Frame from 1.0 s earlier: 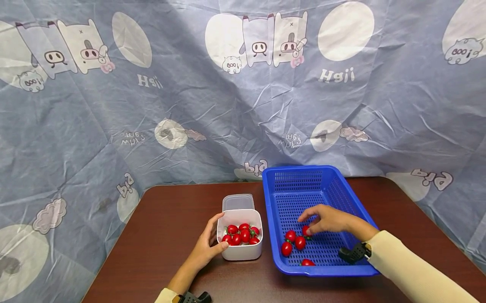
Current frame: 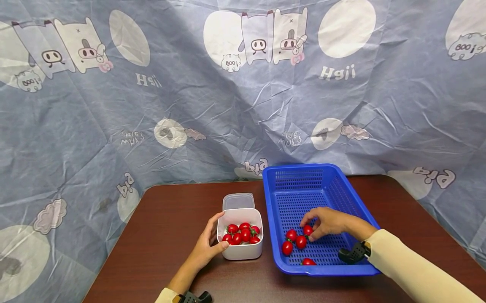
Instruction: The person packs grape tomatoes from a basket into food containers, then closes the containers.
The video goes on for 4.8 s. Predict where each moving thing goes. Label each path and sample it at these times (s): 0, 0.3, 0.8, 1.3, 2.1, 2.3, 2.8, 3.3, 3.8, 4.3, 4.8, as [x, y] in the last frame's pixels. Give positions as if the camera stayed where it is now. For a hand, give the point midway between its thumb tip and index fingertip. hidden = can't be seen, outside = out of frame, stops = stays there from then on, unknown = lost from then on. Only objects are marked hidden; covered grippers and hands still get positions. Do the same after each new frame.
red grape tomato: [308, 230] [310, 229] [309, 228] [305, 221] [294, 213] [290, 209] [274, 204] [254, 208] [244, 214] [241, 217] hidden
right hand: [311, 234] [312, 234] [312, 233] [309, 225] [297, 216] [293, 213] [277, 207] [257, 210] [247, 217] stops

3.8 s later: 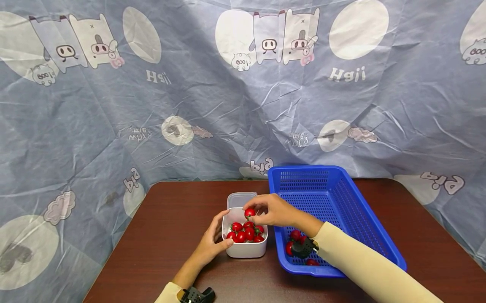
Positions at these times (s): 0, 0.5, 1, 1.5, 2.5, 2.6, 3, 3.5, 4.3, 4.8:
right hand: [253, 216] [249, 218] [249, 217] [249, 217] [268, 207] [273, 207] [288, 211] [295, 219] [298, 230] [299, 235]

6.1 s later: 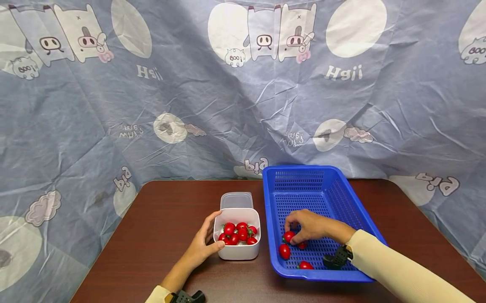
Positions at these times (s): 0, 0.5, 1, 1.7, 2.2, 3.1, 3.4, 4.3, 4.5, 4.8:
red grape tomato: [289, 237] [287, 230] [285, 221] [272, 210] [249, 214] [244, 223] stops
right hand: [296, 239] [294, 234] [290, 224] [276, 214] [254, 217] [248, 217] [249, 216] [271, 213] [279, 214] [289, 218]

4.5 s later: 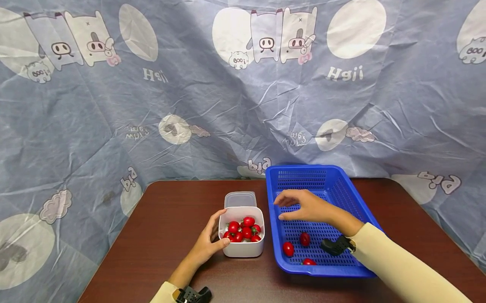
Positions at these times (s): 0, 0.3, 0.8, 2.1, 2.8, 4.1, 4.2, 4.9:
red grape tomato: [305, 239] [305, 239] [305, 239] [305, 239] [305, 235] [297, 223] [296, 219] [279, 205]
right hand: [283, 212] [292, 216] [302, 224] [308, 238] [309, 239] [301, 227] [298, 223] [282, 207]

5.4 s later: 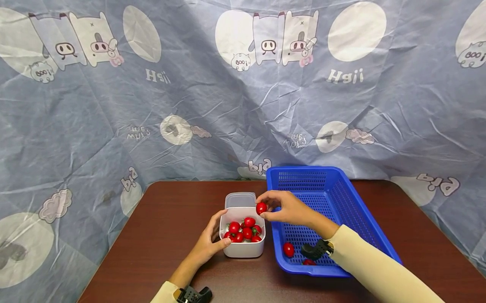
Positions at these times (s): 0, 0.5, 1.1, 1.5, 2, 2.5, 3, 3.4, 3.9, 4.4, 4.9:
red grape tomato: [261, 208] [253, 213] [253, 217] hidden hidden hidden hidden hidden hidden hidden hidden
right hand: [264, 211] [256, 216] [255, 220] [256, 220] [255, 219] [257, 217] [270, 218] [283, 219] [290, 227] [293, 236] [294, 245]

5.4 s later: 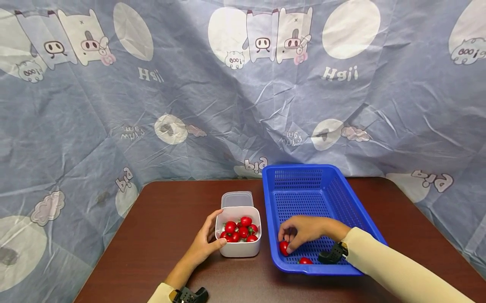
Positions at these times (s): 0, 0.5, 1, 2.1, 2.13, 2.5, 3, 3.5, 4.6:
red grape tomato: [285, 247] [285, 247] [285, 245] [287, 225] [287, 224] [283, 214] [263, 211] [246, 216] [244, 224]
right hand: [290, 248] [291, 249] [291, 247] [292, 228] [292, 227] [289, 215] [268, 213] [252, 218] [246, 224]

